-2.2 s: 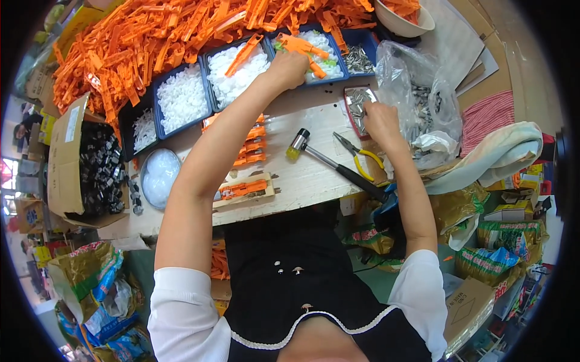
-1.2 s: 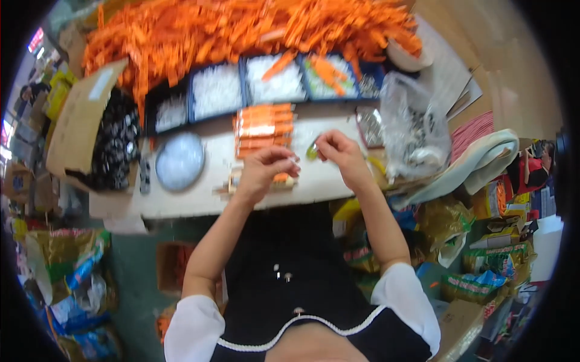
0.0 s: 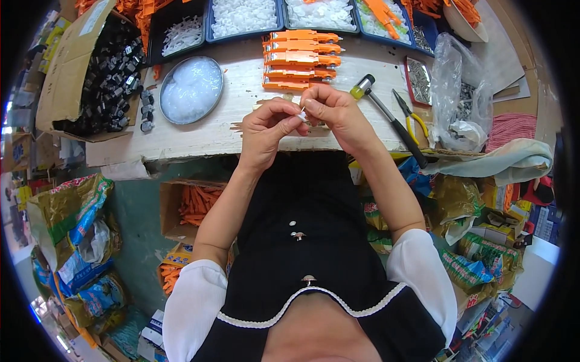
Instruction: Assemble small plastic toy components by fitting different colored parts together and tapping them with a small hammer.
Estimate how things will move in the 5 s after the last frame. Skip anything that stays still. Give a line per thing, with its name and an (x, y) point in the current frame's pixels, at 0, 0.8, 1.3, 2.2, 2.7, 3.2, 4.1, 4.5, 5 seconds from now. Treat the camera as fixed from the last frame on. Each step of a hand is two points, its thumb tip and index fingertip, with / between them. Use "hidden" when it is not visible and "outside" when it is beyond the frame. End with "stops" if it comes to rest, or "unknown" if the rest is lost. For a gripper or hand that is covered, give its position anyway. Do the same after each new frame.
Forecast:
small white plastic piece: (302, 115) (303, 126) (307, 126) (302, 111) (290, 111) hidden hidden hidden hidden
tiny metal spring: (304, 108) (307, 118) (308, 121) hidden hidden hidden hidden hidden hidden
left hand: (297, 120)/(297, 111) (298, 130)/(299, 122) (300, 129)/(301, 121) (284, 114)/(285, 108) (288, 119)/(286, 115) (289, 117)/(288, 111) (277, 104)/(279, 95) (190, 45)/(194, 38) (193, 41)/(194, 37)
right hand: (307, 101)/(306, 107) (313, 109)/(311, 113) (310, 113)/(308, 117) (310, 117)/(312, 112) (300, 114)/(300, 110) (310, 112)/(308, 107) (453, 119)/(453, 110) (449, 116)/(448, 110) (445, 111)/(446, 108)

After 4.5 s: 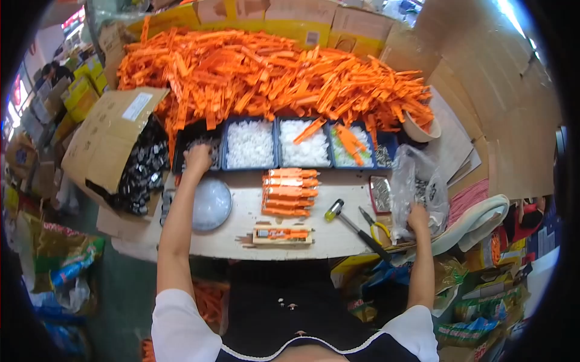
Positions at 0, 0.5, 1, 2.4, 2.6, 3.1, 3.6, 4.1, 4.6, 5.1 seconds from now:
long metal spring: hidden hidden hidden (333, 221) (283, 229) (280, 233) (278, 238) (300, 229) stops
thin white plastic rod: hidden hidden (208, 134) (209, 211) (246, 222) (265, 227) (271, 235) (289, 223) (288, 228) (285, 228)
left hand: (208, 157)/(211, 151) (209, 153)/(210, 149) (204, 138)/(206, 136) (210, 215)/(211, 210) (239, 224)/(242, 219) (259, 230)/(262, 224) (267, 232)/(271, 228) (274, 224)/(276, 221) (284, 231)/(282, 220) (284, 232)/(282, 226)
right hand: (414, 213)/(413, 208) (409, 210)/(410, 207) (411, 206)/(412, 201) (341, 220)/(337, 212) (294, 227)/(292, 219) unknown

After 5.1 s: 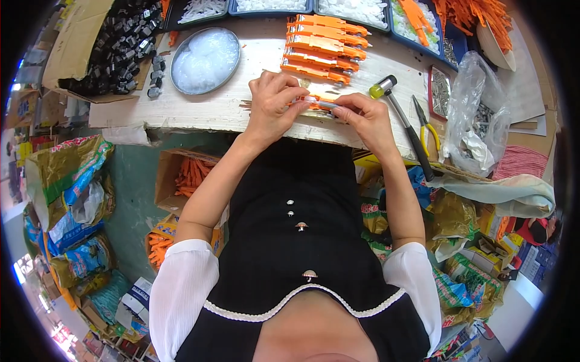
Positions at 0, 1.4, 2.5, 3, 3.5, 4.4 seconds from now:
small hammer with yellow tip: (406, 121) (406, 121) (406, 121) (406, 121) (406, 121) (373, 110)
orange plastic shell cover: (416, 15) (416, 15) (420, 4) (391, 6) (281, 99) (301, 112)
left hand: (307, 105)/(305, 96) (307, 106)/(303, 100) (301, 110)/(306, 108) (307, 102)/(310, 89) (281, 109)/(280, 79) (275, 99)/(310, 103)
right hand: (337, 111)/(337, 103) (339, 108)/(338, 102) (399, 27)/(403, 28) (394, 25)/(397, 15) (306, 105)/(299, 90) (369, 113)/(370, 103)

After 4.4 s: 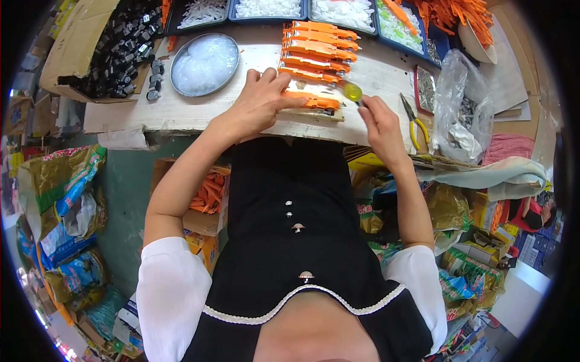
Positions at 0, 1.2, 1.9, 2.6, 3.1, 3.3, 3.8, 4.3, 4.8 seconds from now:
small hammer with yellow tip: (364, 107) (317, 101) (332, 58) (375, 82) (384, 101) (393, 117) stops
orange plastic shell half: (311, 104) (311, 104) (311, 104) (311, 105) (331, 28) (332, 30) (330, 31) stops
orange plastic shell cover: (311, 100) (311, 100) (311, 100) (311, 101) (333, 25) (334, 26) (332, 27) stops
orange plastic shell half: hidden hidden (207, 4) (207, 4) (207, 4) (207, 4) (207, 4) (200, 6) (304, 91)
left hand: (273, 101)/(306, 104) (278, 98)/(295, 74) (303, 122)/(310, 102) (291, 109)/(303, 94) (316, 35)/(323, 27) (318, 34)/(325, 27) (201, 53)/(196, 40) (169, 90)/(158, 84) (172, 96)/(165, 90)
right hand: (360, 110)/(361, 101) (312, 104)/(324, 106) (318, 54)/(324, 57) (369, 79)/(371, 83) (385, 81)/(386, 70) (380, 43)/(379, 36) (239, 3)/(227, 3) (210, 4)/outside (317, 101)/(306, 81)

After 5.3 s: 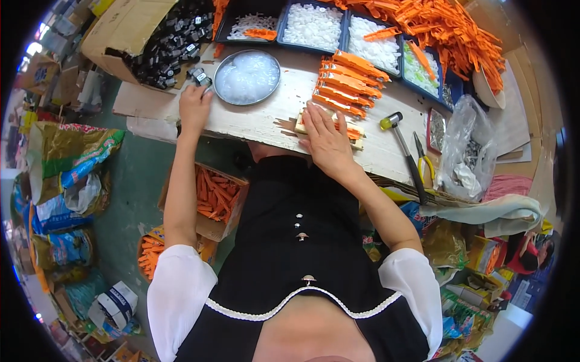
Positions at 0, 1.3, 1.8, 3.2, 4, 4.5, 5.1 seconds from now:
orange plastic shell half: (346, 132) (334, 127) stops
small white plastic piece: hidden hidden hidden hidden hidden (326, 69) (328, 122)
left hand: (210, 92)/(207, 87) (290, 97)/(289, 97) (298, 119)/(295, 116) (311, 22)/(313, 20) (312, 23)/(308, 21) (316, 67)/(320, 64) (323, 113)/(328, 117)
right hand: (305, 139)/(307, 112) (354, 119)/(346, 114) (364, 121)/(360, 117) (439, 135)/(436, 131) (437, 132)/(437, 128) (423, 125)/(423, 121) (342, 125)/(341, 122)

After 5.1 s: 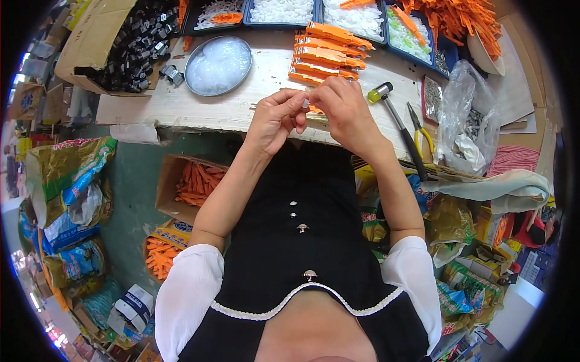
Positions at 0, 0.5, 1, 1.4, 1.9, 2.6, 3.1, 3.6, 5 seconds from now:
left hand: (298, 93)/(306, 97) (293, 107)/(300, 106) (294, 108)/(301, 96) (304, 101)/(307, 91) (294, 100)/(296, 91) (295, 104)/(296, 95) (296, 104)/(296, 96) (299, 101)/(293, 93) (359, 42)/(361, 43)
right hand: (322, 104)/(319, 101) (316, 110)/(307, 105) (307, 107)/(308, 102) (314, 98)/(318, 95) (307, 101)/(308, 98) (310, 103)/(307, 98) (305, 102)/(304, 99) (378, 91)/(377, 87) (394, 88)/(392, 93)

